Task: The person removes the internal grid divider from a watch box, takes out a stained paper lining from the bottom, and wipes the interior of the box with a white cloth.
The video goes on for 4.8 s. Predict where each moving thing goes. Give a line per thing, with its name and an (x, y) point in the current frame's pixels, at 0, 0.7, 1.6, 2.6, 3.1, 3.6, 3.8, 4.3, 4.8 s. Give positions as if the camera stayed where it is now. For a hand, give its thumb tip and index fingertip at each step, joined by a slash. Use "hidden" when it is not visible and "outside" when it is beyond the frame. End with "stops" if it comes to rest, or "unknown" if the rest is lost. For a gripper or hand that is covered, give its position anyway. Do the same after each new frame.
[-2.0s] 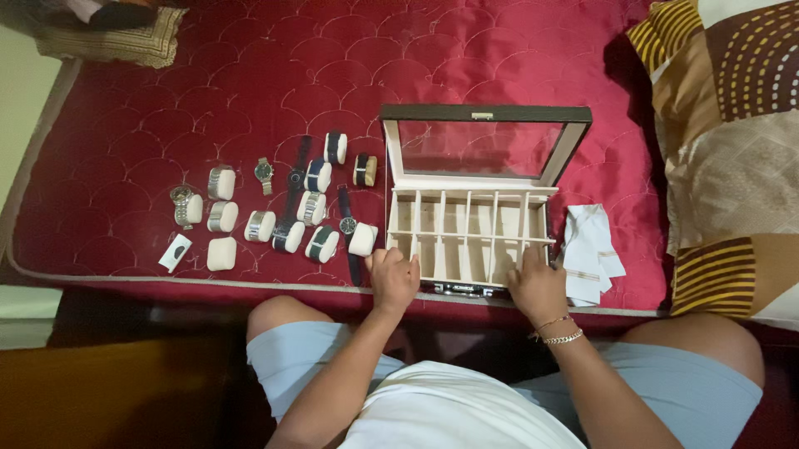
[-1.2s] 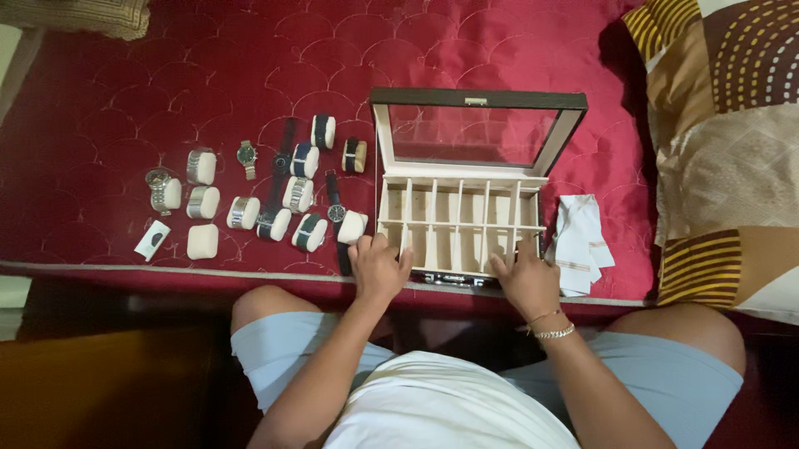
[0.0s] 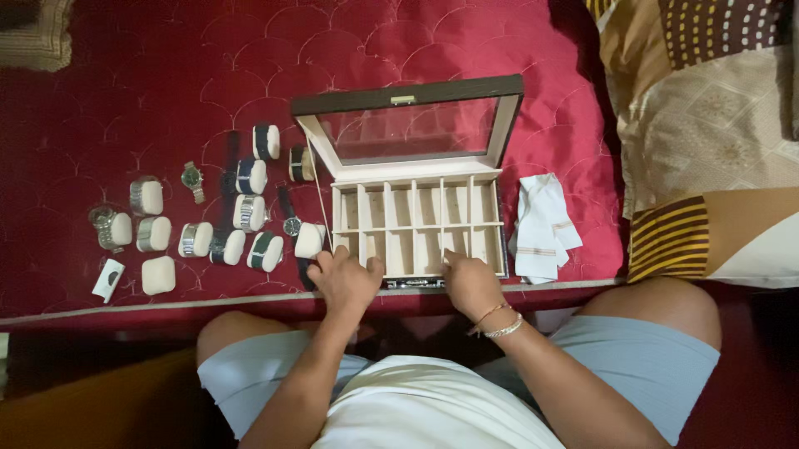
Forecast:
left hand: (376, 260)/(356, 268) (349, 286)/(353, 277) (344, 279)/(357, 274) (348, 283)/(357, 278) (353, 285)/(355, 280) (357, 279)/(357, 281) (351, 276)/(354, 280) (354, 280)/(358, 280) (492, 239)/(489, 215)
right hand: (443, 265)/(443, 256) (471, 280)/(455, 274) (487, 265)/(485, 259) (509, 284)/(506, 281) (509, 286)/(500, 276) (506, 281)/(498, 271) (515, 279)/(501, 268) (504, 248)/(525, 243) (499, 242)/(512, 246)

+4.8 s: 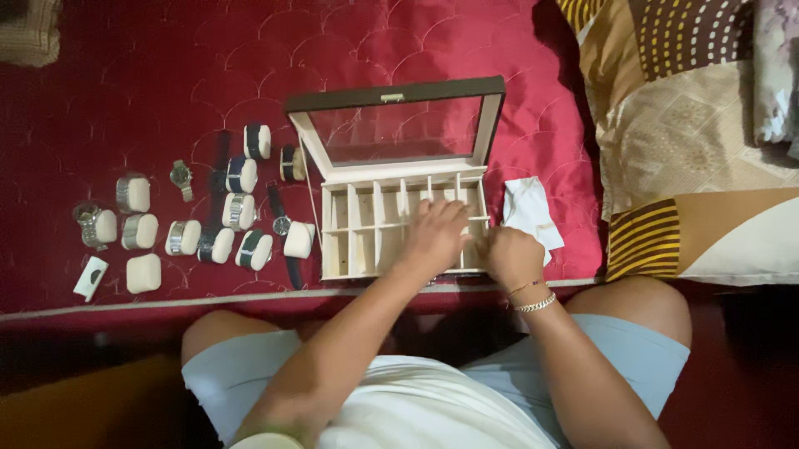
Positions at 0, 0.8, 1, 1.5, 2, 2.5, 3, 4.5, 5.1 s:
cream grid divider: (404, 224) (406, 228) (406, 227) (402, 228) (403, 225) (408, 226) (384, 234) (420, 225) (407, 229)
slotted divider strip: (402, 274) (412, 277) (409, 274) (413, 277) (417, 276) (409, 275) (387, 285) (423, 274) (415, 278)
left hand: (472, 236)/(469, 213) (473, 232)/(471, 227) (464, 178)/(468, 155) (465, 174)/(463, 170) (477, 192)/(474, 171) (391, 221)/(387, 220) (317, 256)/(316, 249) (334, 277)/(330, 248) (334, 279)/(337, 256)
right hand: (480, 240)/(493, 244) (486, 245)/(490, 246) (488, 233)/(499, 242) (475, 199)/(486, 203) (482, 195)/(491, 200) (488, 186)/(507, 201) (328, 263)/(323, 247) (354, 291)/(366, 275) (353, 289)/(364, 280)

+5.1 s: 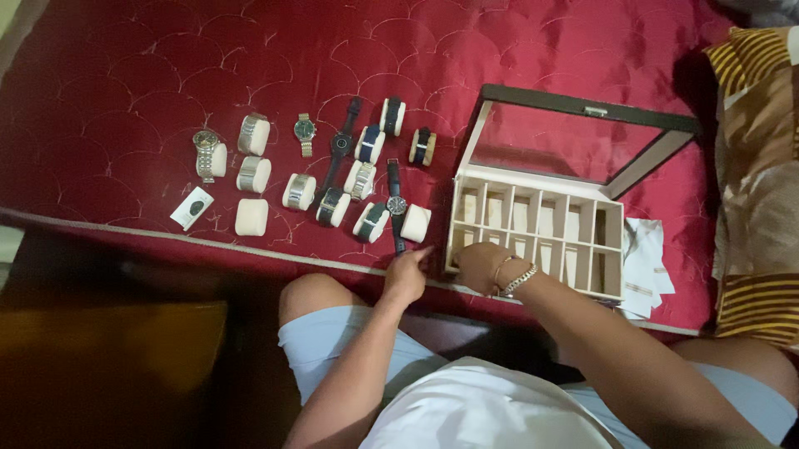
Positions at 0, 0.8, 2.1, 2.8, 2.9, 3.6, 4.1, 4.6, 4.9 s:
cream grid divider: (537, 237) (531, 234) (538, 228) (537, 228) (537, 225) (538, 222) (541, 222) (532, 215) (527, 215)
slotted divider strip: (533, 284) (524, 280) (532, 273) (530, 275) (530, 273) (525, 272) (529, 274) (519, 268) (516, 268)
left hand: (426, 268)/(434, 246) (424, 250)/(440, 219) (416, 243)/(443, 226) (450, 217)/(444, 213) (447, 217)/(444, 214) (449, 216)/(446, 212) (476, 204)/(472, 201) (477, 190)/(470, 192) (468, 188)/(461, 190)
right hand: (464, 281)/(471, 275) (454, 271)/(453, 268) (491, 224)/(494, 212) (501, 225)/(498, 221) (506, 224)/(499, 219) (512, 222)/(505, 215) (523, 223)/(512, 210) (594, 236)/(596, 236) (593, 238)/(600, 232)

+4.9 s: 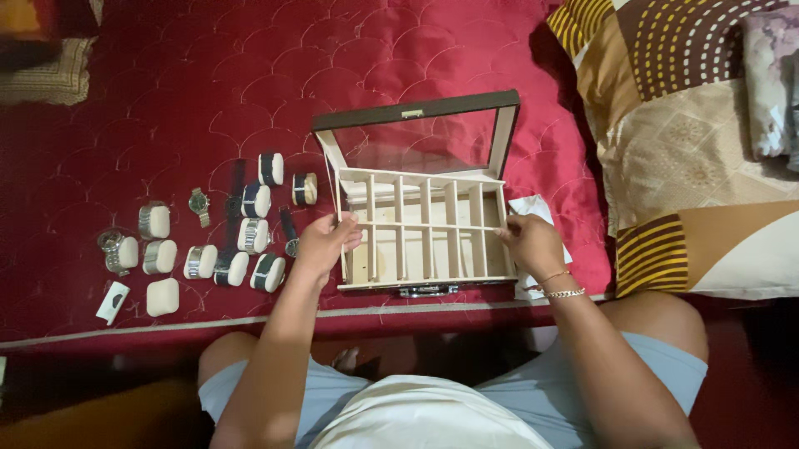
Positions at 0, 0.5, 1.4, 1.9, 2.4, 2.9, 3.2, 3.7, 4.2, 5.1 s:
cream grid divider: (424, 227) (426, 228) (427, 230) (432, 233) (437, 238) (431, 244) (425, 249) stops
slotted divider strip: (427, 282) (428, 283) (433, 320) stops
left hand: (352, 218)/(356, 219) (351, 222)/(356, 222) (349, 232)/(354, 231) (356, 236)/(358, 236) (360, 246)/(359, 230) (339, 244)/(321, 216) (317, 231)/(318, 216) (317, 215)/(331, 201) (322, 215)/(336, 203) (324, 215)/(339, 209)
right hand: (497, 232)/(507, 222) (497, 234)/(508, 222) (510, 205)/(515, 204) (513, 211)/(512, 194) (518, 215)/(519, 195) (519, 221)/(524, 194) (511, 226)/(513, 200) (510, 223)/(512, 198) (512, 223)/(511, 199) (509, 225)/(521, 187)

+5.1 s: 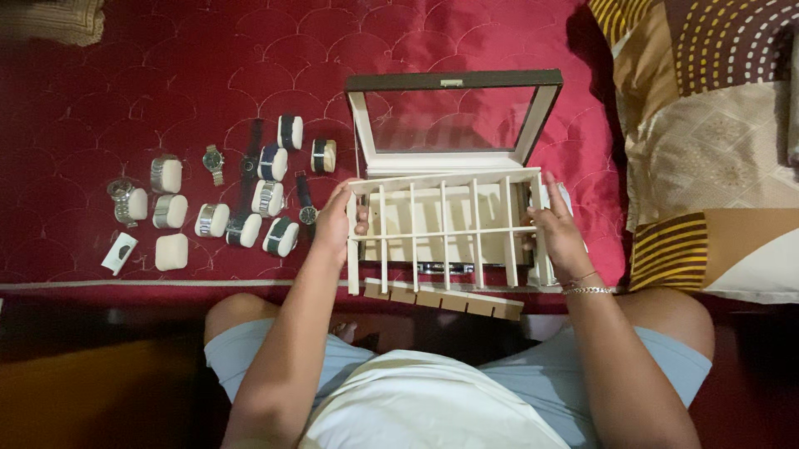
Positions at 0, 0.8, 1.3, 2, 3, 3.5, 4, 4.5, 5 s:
cream grid divider: (444, 233) (433, 271) (437, 338) (423, 359) (396, 195) (399, 199) (409, 195) (400, 200) (406, 207)
slotted divider strip: (443, 301) (443, 301) (443, 301) (437, 302) (455, 300) (462, 321) (435, 148) (324, 161) (311, 163)
left hand: (346, 187)/(361, 182) (334, 231)/(344, 222) (309, 299)/(334, 279) (353, 324)/(381, 307) (356, 208)/(359, 193) (357, 209)/(356, 192) (368, 207)/(366, 184) stops
right hand: (533, 211)/(547, 175) (527, 228)/(519, 207) (530, 303)/(507, 310) (512, 326)/(479, 334) (456, 321)/(453, 298) (457, 340)/(444, 304) (479, 252)/(491, 179) (325, 205)/(315, 138) (316, 206)/(299, 140)

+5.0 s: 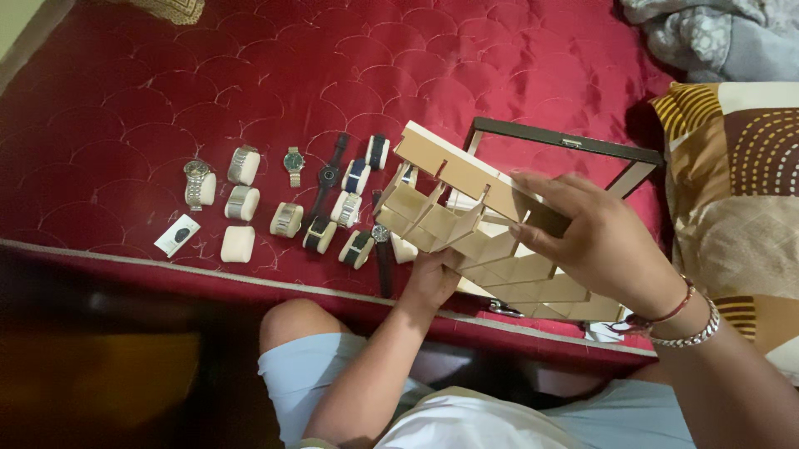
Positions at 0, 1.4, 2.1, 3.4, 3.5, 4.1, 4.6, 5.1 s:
cream grid divider: (489, 247) (493, 257) (493, 260) (491, 261) (492, 261) (490, 263) (467, 264) (463, 259)
slotted divider strip: (499, 193) (514, 180) (510, 208) (503, 211) (507, 215) (515, 225) (652, 232) (652, 284)
left hand: (452, 243)/(451, 215) (457, 254)/(450, 215) (462, 253)/(459, 219) (464, 257)/(463, 222) (466, 261)/(463, 221) (459, 263)/(458, 224) (439, 262)/(437, 234) (436, 257)/(437, 234)
right hand: (515, 233)/(516, 174) (528, 221)/(533, 162) (535, 242)/(531, 190) (525, 253)/(529, 206) (523, 252)/(532, 205) (519, 253)/(527, 205) (654, 261)/(674, 263) (591, 276)/(587, 269)

